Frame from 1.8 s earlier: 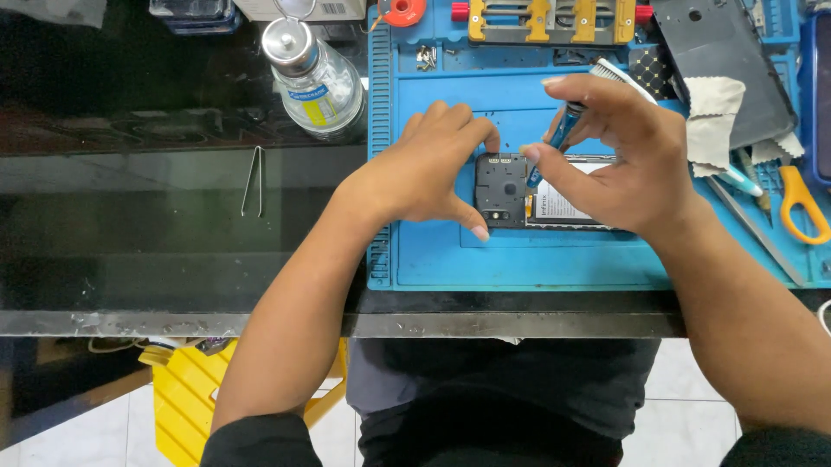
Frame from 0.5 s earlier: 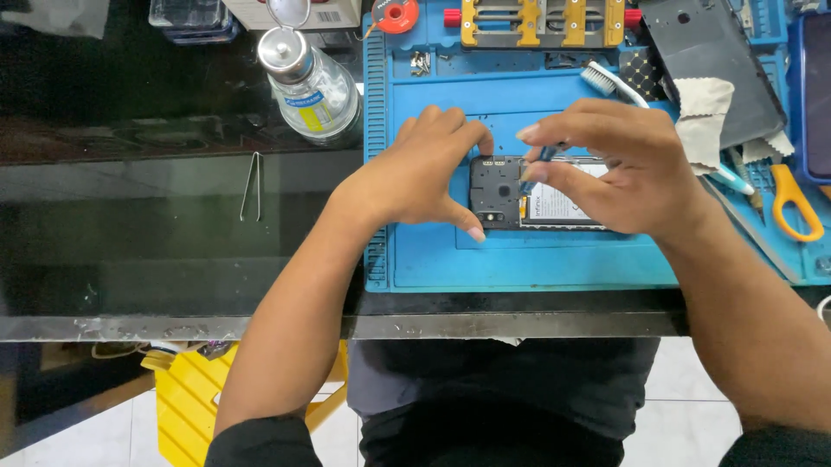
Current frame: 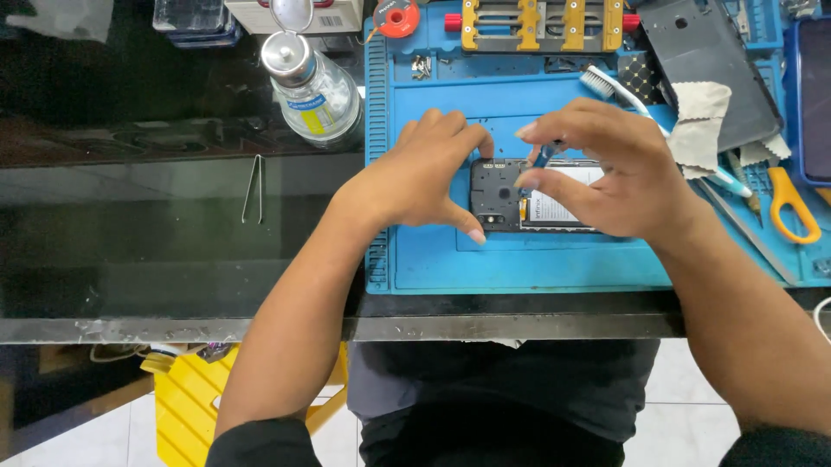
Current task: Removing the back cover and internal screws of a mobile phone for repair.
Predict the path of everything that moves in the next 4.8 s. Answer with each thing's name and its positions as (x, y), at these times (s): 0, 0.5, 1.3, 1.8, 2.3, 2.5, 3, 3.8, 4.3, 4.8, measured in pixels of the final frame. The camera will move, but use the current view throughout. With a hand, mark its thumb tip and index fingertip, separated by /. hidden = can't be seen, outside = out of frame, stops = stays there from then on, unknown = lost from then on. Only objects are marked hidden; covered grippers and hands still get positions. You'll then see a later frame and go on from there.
blue precision screwdriver: (541, 160) (540, 156) (544, 154) (542, 158) (543, 153) (541, 154) (543, 153) (580, 109) (633, 71) (631, 71)
left hand: (479, 247)/(483, 165) (480, 247)/(482, 165) (479, 247)/(483, 165) (479, 247)/(484, 164) (494, 186)/(506, 172) (497, 189)/(507, 186) (503, 191)/(512, 195) (516, 186)/(509, 176) (486, 120)/(491, 119) (479, 114)/(493, 114)
right hand: (519, 185)/(526, 137) (523, 176)/(528, 129) (530, 179)/(532, 122) (525, 185)/(527, 128) (527, 180)/(530, 117) (526, 185)/(531, 117) (531, 178)/(529, 120) (561, 132)/(601, 53) (612, 74)/(688, 4) (612, 73)/(684, 3)

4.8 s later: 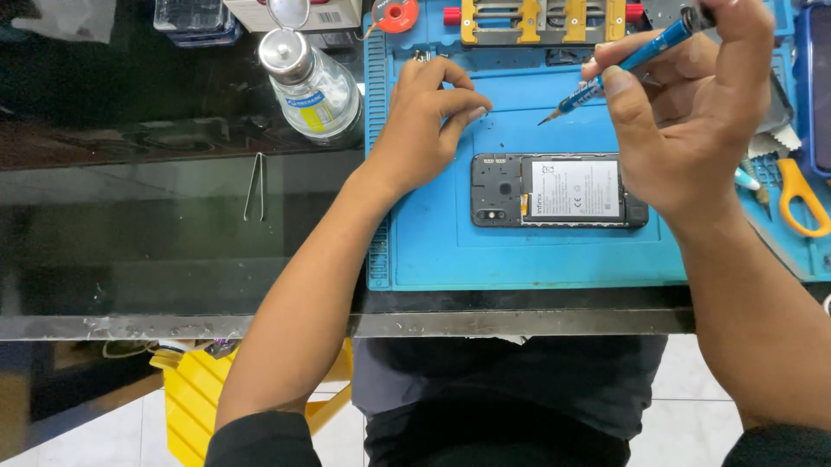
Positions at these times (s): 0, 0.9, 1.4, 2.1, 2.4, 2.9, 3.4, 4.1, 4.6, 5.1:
blue precision screwdriver: (628, 64) (560, 122) (530, 141) (497, 160) (493, 169) (494, 161) (496, 156) (500, 155) (502, 153) (527, 130)
left hand: (477, 110)/(491, 109) (471, 236)/(475, 157) (464, 236)/(475, 156) (468, 233)/(479, 155) (469, 233)/(465, 162) (468, 233)/(472, 157) (468, 233)/(477, 158) (467, 234)/(476, 159) (467, 233)/(476, 159) (468, 205)/(488, 151)
right hand: (609, 65)/outside (529, 135)/(570, 67) (503, 165)/(541, 93) (465, 189)/(484, 128) (475, 181)/(469, 150) (485, 177)/(477, 138) (484, 175)/(474, 128) (488, 173)/(485, 123) (495, 170)/(490, 113) (513, 151)/(533, 80)

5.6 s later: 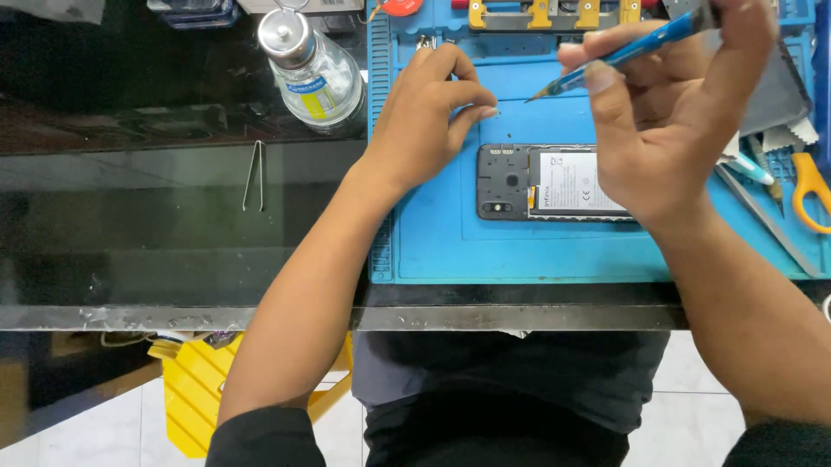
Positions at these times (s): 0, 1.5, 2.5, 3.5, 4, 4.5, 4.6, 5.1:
blue precision screwdriver: (623, 56) (546, 152) (547, 191) (545, 177) (543, 165) (548, 154) (545, 156) (545, 165)
left hand: (490, 108)/(491, 106) (480, 226)/(489, 144) (481, 224)/(489, 146) (479, 226)/(489, 146) (481, 225)/(489, 146) (485, 223)/(490, 147) (496, 193)/(496, 143) (500, 159)/(504, 137)
right hand: (595, 63)/outside (522, 183)/(534, 112) (559, 188)/(536, 172) (556, 178)/(529, 147) (548, 183)/(522, 143) (543, 178)/(530, 115) (536, 197)/(524, 123) (533, 204)/(520, 143)

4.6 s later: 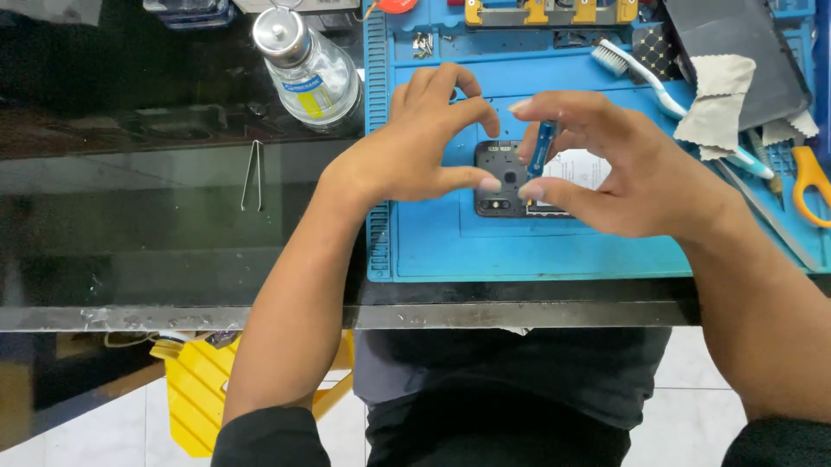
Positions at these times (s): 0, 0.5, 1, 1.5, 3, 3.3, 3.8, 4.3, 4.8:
blue precision screwdriver: (540, 150) (541, 160) (539, 164) (541, 158) (583, 104) (586, 98) (643, 55) (680, 31) (669, 52)
left hand: (493, 189)/(492, 139) (496, 154)/(500, 133) (497, 155)/(502, 139) (498, 157)/(501, 138) (515, 195)/(512, 178) (524, 182)/(511, 169) (493, 116)/(487, 114) (483, 101)/(495, 99) (494, 225)/(505, 127)
right hand: (533, 192)/(519, 117) (530, 200)/(515, 138) (529, 192)/(523, 143) (529, 187)/(522, 138) (571, 114)/(599, 49) (577, 110)/(614, 42) (626, 48)/outside (663, 15)/outside (654, 27)/outside

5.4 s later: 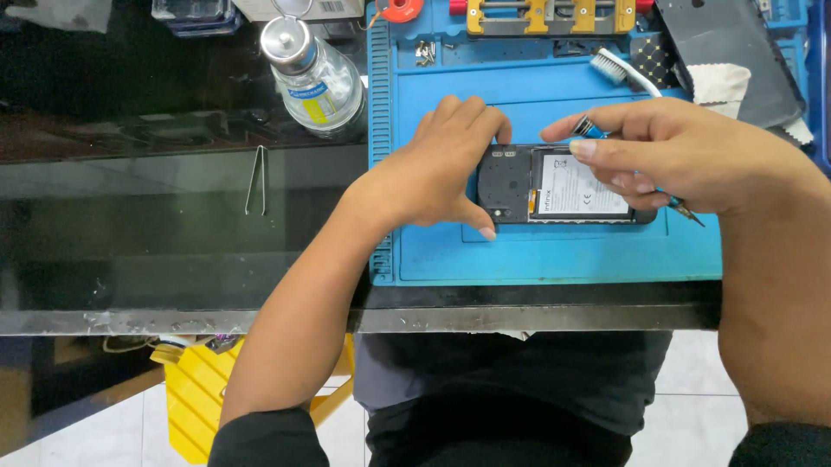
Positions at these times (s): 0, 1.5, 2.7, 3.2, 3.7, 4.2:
blue precision screwdriver: (630, 166) (622, 178) (608, 186) stops
right hand: (582, 153)/(538, 143) (573, 157)/(526, 172) (563, 166)/(519, 169) (564, 163)/(518, 170) (563, 163)/(516, 165) (560, 165)/(517, 173)

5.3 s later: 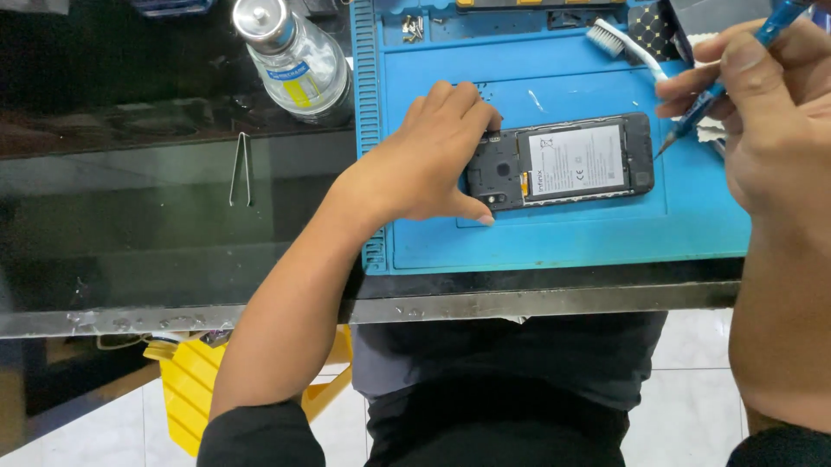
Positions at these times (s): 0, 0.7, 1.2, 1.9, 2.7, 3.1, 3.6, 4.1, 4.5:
blue precision screwdriver: (730, 75) (615, 169) (583, 186) (570, 146) (734, 74) (731, 80) (732, 80) (711, 92) (723, 87)
black phone with exposed battery: (560, 162) (566, 178) (561, 185) (561, 177) (554, 182) stops
left hand: (487, 227)/(489, 138) (493, 216)/(513, 150) (490, 215)/(502, 170) (521, 194)/(530, 156) (493, 245)/(507, 149) stops
right hand: (735, 43)/(700, 47) (590, 172)/(591, 143) (580, 161)/(557, 166) (546, 169)/(555, 128) (678, 86)/(689, 80) (673, 93)/(691, 81) (676, 91)/(772, 2) (652, 113)/(728, 42) (679, 96)/(752, 30)

